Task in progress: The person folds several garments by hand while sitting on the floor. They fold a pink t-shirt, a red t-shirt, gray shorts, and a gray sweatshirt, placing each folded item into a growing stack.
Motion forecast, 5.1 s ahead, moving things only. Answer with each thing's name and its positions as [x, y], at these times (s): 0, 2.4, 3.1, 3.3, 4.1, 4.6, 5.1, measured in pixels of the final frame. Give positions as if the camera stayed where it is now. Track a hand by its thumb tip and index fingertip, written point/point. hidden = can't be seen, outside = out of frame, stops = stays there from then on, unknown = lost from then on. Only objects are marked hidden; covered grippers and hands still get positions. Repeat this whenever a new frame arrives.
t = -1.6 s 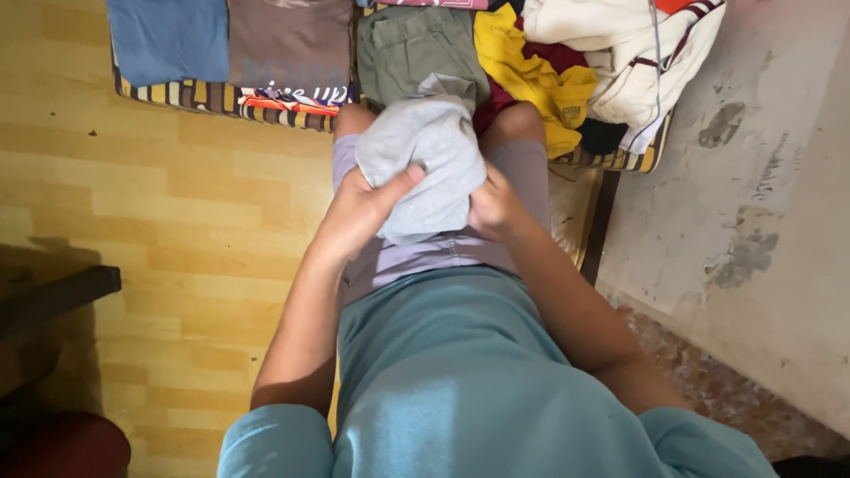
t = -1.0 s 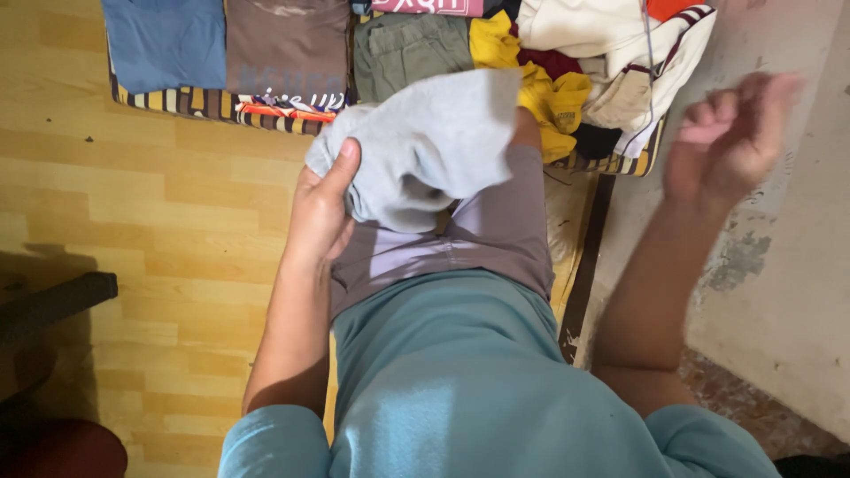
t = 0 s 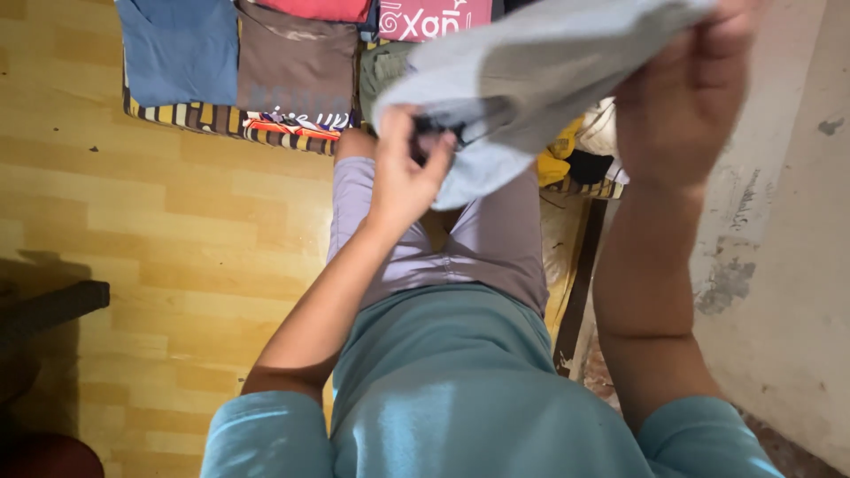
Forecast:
gray t-shirt with blue lettering: [518, 86] [638, 77] [439, 143] [436, 131] [426, 173] [425, 183] [438, 65]
left hand: [446, 141]/[426, 110] outside [393, 237]/[384, 207] [388, 199]/[382, 191] [347, 175]/[344, 172] [373, 210]/[357, 192] [222, 62]/[209, 33]
right hand: [654, 41]/[654, 32] outside [456, 238]/[451, 231] [508, 180]/[506, 163] [509, 170]/[520, 164] [489, 142]/[506, 147] [751, 29]/outside

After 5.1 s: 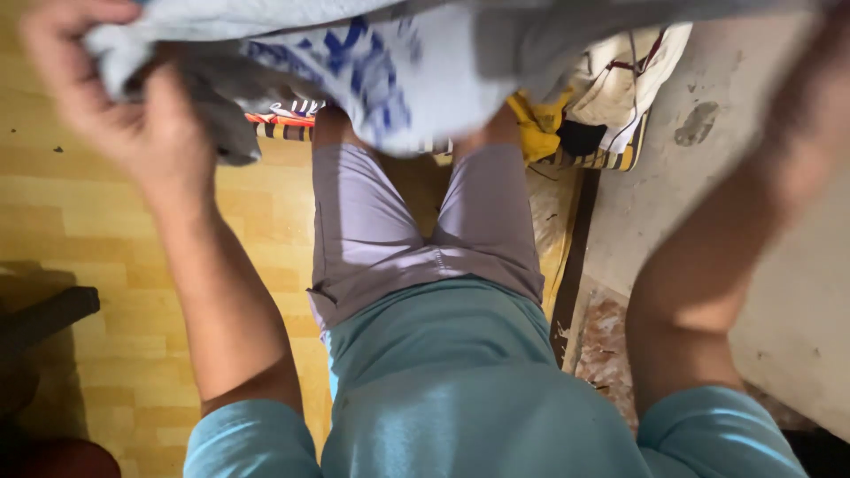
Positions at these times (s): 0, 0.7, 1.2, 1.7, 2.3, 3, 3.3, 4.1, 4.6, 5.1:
gray t-shirt with blue lettering: [418, 66] [416, 155] [405, 167] [440, 159] [439, 158] [454, 168] [450, 156] [440, 119] [445, 23] [413, 127]
left hand: [173, 77]/[152, 48] [316, 253]/[321, 231] [220, 227]/[202, 213] [312, 119]/[255, 67] [368, 154]/[338, 130] [272, 151]/[276, 158] [241, 102]/[261, 107] [162, 68]/[169, 63] outside [225, 133]/[200, 123]
right hand: [769, 12]/outside [589, 239]/[588, 224] [665, 223]/[674, 217] [592, 130]/[572, 134] [589, 160]/[561, 155] [700, 172]/[669, 162] [693, 191]/[675, 179] [705, 134]/[703, 133] outside [607, 154]/[623, 144]

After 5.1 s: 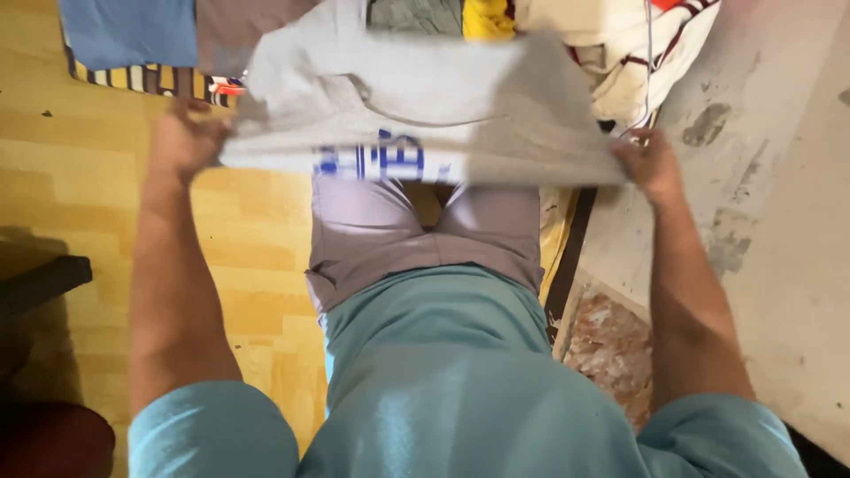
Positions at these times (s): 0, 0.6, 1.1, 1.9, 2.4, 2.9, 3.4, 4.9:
gray t-shirt with blue lettering: [418, 113] [412, 152] [418, 87] [424, 161] [419, 159] [415, 155] [415, 151] [426, 193]
left hand: [223, 114]/[197, 103] [194, 188]/[185, 185] [123, 84]/[107, 80] [265, 166]/[250, 140] [316, 141]/[320, 138] [301, 93]/[295, 80] [261, 95]/[256, 98] [313, 110]/[318, 117]
right hand: [620, 147]/[637, 137] [584, 201]/[605, 184] [692, 101]/[707, 84] [578, 199]/[598, 187] [347, 115]/[360, 112] [348, 113]/[369, 108] [364, 120]/[360, 101] [508, 122]/[503, 100]

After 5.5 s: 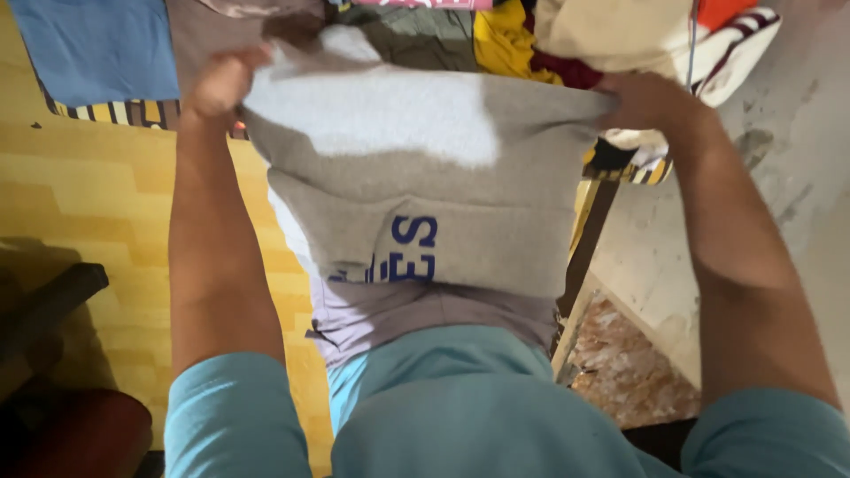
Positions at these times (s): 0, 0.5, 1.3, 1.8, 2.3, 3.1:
gray t-shirt with blue lettering: [418, 179] [438, 162] [440, 155] [433, 188] [421, 183] [404, 210]
left hand: [254, 54]/[263, 45] [274, 63]/[269, 70] [285, 34]/[295, 23] [218, 158]/[223, 154] [220, 175]/[201, 160] [195, 138]/[215, 109]
right hand: [603, 128]/[605, 90] [656, 128]/[675, 110] [658, 126]/[662, 114] [629, 216]/[641, 211] [582, 248]/[577, 244] [349, 174]/[341, 141]

